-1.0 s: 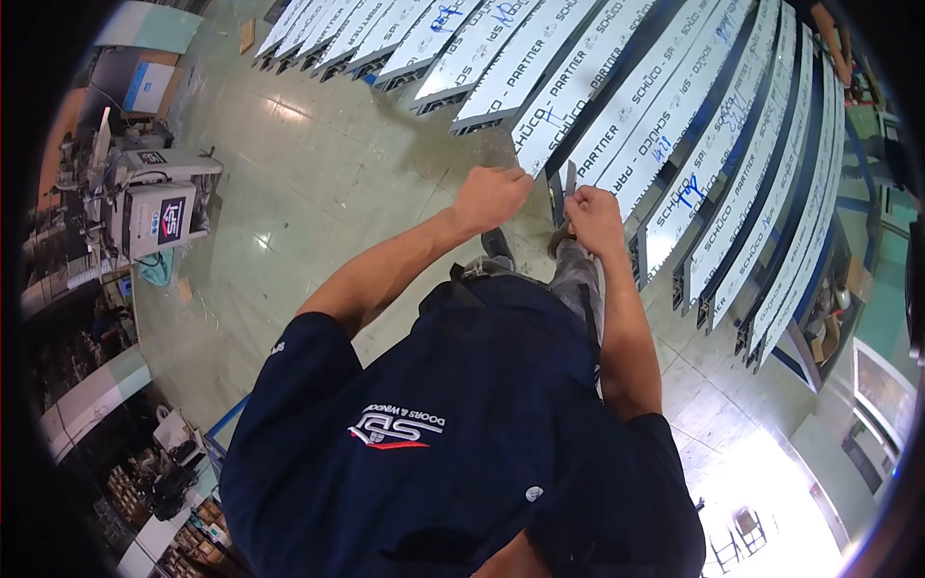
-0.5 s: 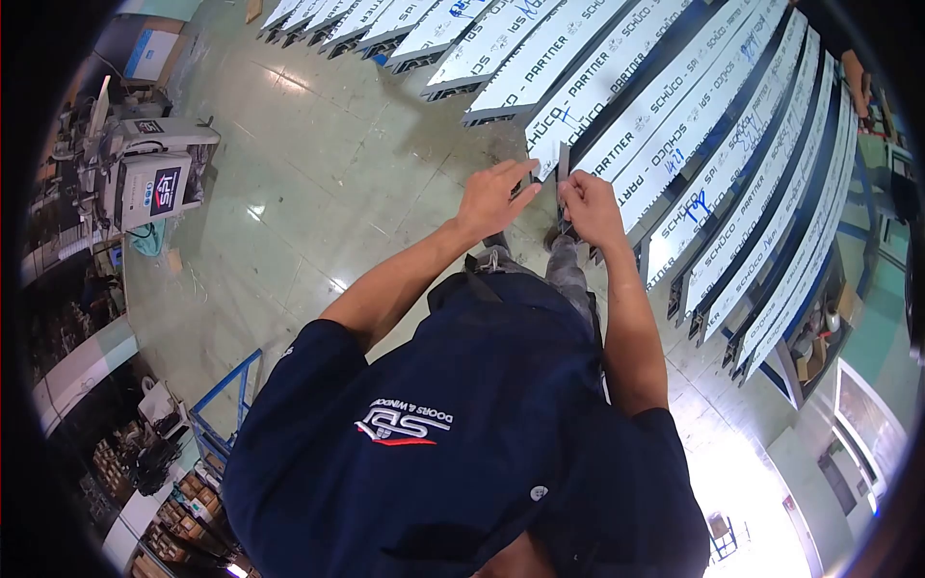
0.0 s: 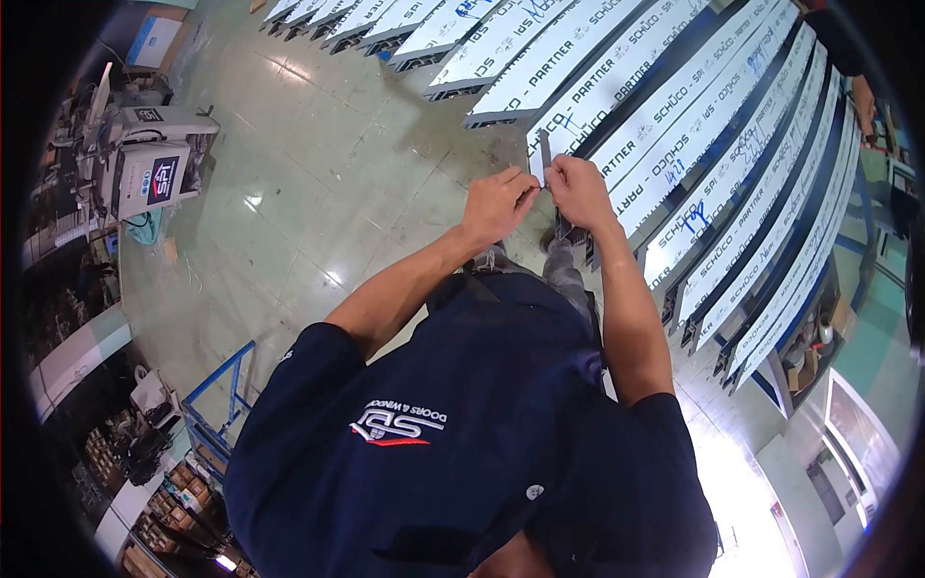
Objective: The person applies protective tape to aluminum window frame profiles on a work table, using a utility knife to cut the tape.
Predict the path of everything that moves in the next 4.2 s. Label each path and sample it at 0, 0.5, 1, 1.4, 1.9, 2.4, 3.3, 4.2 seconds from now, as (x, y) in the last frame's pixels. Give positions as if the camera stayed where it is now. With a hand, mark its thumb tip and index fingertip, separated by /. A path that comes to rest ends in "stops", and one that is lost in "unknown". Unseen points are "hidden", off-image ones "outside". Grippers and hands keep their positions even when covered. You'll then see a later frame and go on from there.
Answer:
flat gray metal knife: (545, 150) (543, 150) (541, 150) (541, 150) (545, 153) (547, 150) (460, 127) (359, 11)
small black hand tool: (520, 197) (523, 192) (376, 6) (424, 143) (436, 207) (412, 277) (263, 158) hidden
left hand: (535, 191)/(535, 187) (536, 190)/(533, 185) outside (423, 109)/(426, 115) (437, 189)/(450, 179) (399, 203)/(415, 215) (261, 127)/(271, 131) (292, 7)/(307, 11)
right hand: (549, 172)/(553, 180) (548, 172)/(554, 180) (547, 171)/(554, 180) (546, 171)/(555, 180) (544, 170)/(552, 178) (549, 174)/(553, 178) (450, 133)/(453, 146) (352, 13)/(348, 25)

